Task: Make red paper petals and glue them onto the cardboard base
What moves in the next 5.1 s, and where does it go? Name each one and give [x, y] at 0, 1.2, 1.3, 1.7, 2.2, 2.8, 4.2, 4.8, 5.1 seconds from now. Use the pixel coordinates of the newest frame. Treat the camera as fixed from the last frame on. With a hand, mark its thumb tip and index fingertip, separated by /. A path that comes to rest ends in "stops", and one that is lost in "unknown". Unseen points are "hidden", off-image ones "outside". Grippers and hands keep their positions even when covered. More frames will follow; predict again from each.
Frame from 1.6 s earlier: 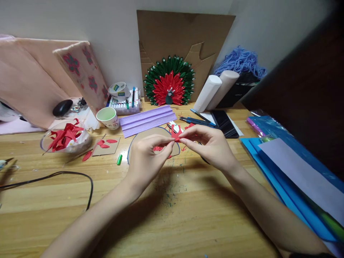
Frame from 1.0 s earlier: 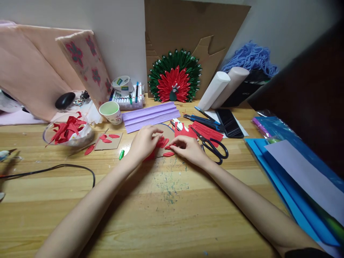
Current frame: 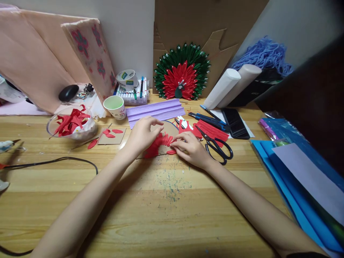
left hand: [162, 127]/[164, 125] [159, 124]/[162, 123] [158, 125]/[161, 123] [167, 132]/[170, 131] [172, 135]/[171, 137] [174, 136]/[175, 134] [170, 138]/[176, 137] stops

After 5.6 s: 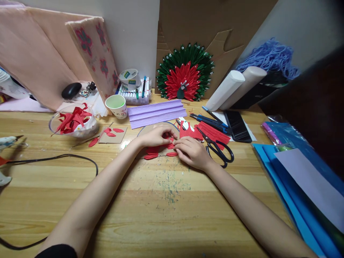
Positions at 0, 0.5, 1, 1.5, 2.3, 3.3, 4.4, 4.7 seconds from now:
right hand: [178, 150]/[173, 149] [178, 150]/[172, 148] [174, 152]/[168, 149] [175, 153]/[170, 151] [172, 147]/[170, 148] [169, 145]/[170, 148] [178, 145]/[176, 145] [178, 146]/[174, 144]

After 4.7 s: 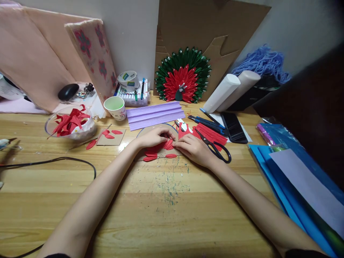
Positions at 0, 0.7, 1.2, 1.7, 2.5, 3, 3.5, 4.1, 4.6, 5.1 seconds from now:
semicircular cardboard base with red petals: [158, 143] [158, 143] [156, 144] [151, 111] [166, 92] [158, 115] [158, 119] [154, 138] [168, 136] [168, 136]
red paper sheet with cutouts: [186, 130] [186, 130] [186, 130] [186, 130] [186, 130] hidden hidden [187, 133] [212, 128] [198, 126]
left hand: [168, 140]/[175, 139] [140, 128]/[140, 135] [142, 141]/[137, 145] [119, 114]/[122, 112] [125, 120]/[129, 126] [141, 119]/[139, 117] [129, 115]/[139, 119] [134, 131]/[129, 138] [167, 128]/[165, 134] [210, 130]/[209, 132]
right hand: [177, 148]/[173, 146] [187, 146]/[182, 146] [186, 147]/[182, 148] [178, 122]/[178, 127] [192, 107]/[194, 116] [187, 123]/[187, 128] [185, 125]/[186, 131] [186, 140]/[187, 134] [221, 129]/[217, 127] [220, 145]/[222, 143]

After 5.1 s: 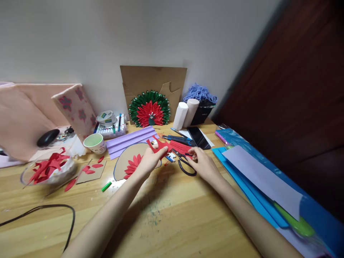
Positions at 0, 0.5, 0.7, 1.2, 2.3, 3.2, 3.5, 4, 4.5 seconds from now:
black scissors: [185, 163] [194, 162] [196, 157] [202, 159] [183, 169] stops
red paper sheet with cutouts: [161, 146] [170, 150] [175, 153] [178, 152] [179, 148] stops
left hand: [168, 147]/[170, 149] [161, 151]/[157, 152] [166, 156]/[166, 155] [181, 156]/[176, 158] [178, 149]/[169, 146] [174, 147]/[168, 141] [177, 150]/[171, 142] [175, 149]/[170, 144] [173, 144]/[171, 148]
right hand: [187, 157]/[188, 155] [186, 159]/[190, 160] [189, 158]/[189, 161] [185, 160]/[189, 163] [188, 163]/[176, 177] [190, 168]/[179, 180] [189, 166]/[179, 178] [180, 170]/[179, 176] [184, 171]/[179, 180]

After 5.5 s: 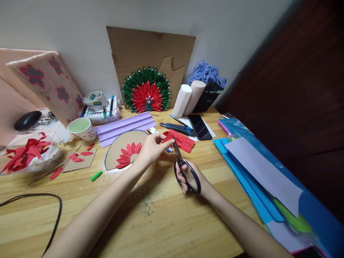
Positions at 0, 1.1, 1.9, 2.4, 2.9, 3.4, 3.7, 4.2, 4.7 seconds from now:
black scissors: [183, 167] [184, 168] [183, 168] [184, 167] [183, 169] [184, 167] [183, 164] [198, 155] [199, 155]
red paper sheet with cutouts: [176, 140] [172, 144] [170, 146] [169, 146] [168, 147] [168, 148] [167, 147] [181, 154] [184, 153]
left hand: [176, 140]/[170, 144] [174, 138]/[169, 140] [173, 137]/[166, 143] [174, 140]/[167, 146] [173, 140]/[169, 144] [173, 144]/[168, 148] [171, 139]/[168, 140] [180, 150]/[179, 152] [192, 153]/[184, 157]
right hand: [180, 163]/[177, 169] [186, 166]/[177, 174] [193, 169]/[177, 174] [181, 166]/[178, 170] [189, 169]/[175, 173] [181, 167]/[177, 172] [176, 165]/[178, 171] [187, 152]/[185, 156] [186, 153]/[186, 157]

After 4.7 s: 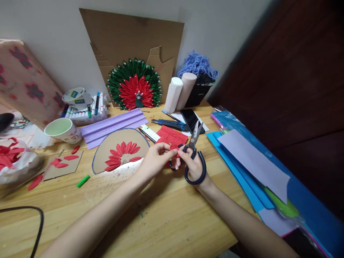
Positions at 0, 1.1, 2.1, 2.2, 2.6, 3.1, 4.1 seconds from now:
black scissors: [191, 152] [178, 161] [186, 154] [180, 158] [173, 167] stops
red paper sheet with cutouts: [175, 151] [167, 151] [168, 154] stops
small red paper piece: hidden hidden [170, 149] [167, 145] [165, 144] [164, 144] [160, 137]
left hand: [183, 150]/[176, 155] [166, 150]/[163, 148] [171, 148]/[166, 153] [167, 144]/[163, 148] [165, 141]/[160, 147] [164, 140]/[160, 147] [161, 136]/[158, 143]
right hand: [178, 150]/[178, 154] [182, 154]/[171, 169] [183, 144]/[174, 156] [184, 146]/[168, 163] [179, 161]/[164, 174] [178, 163]/[166, 174] [170, 167]/[167, 174]

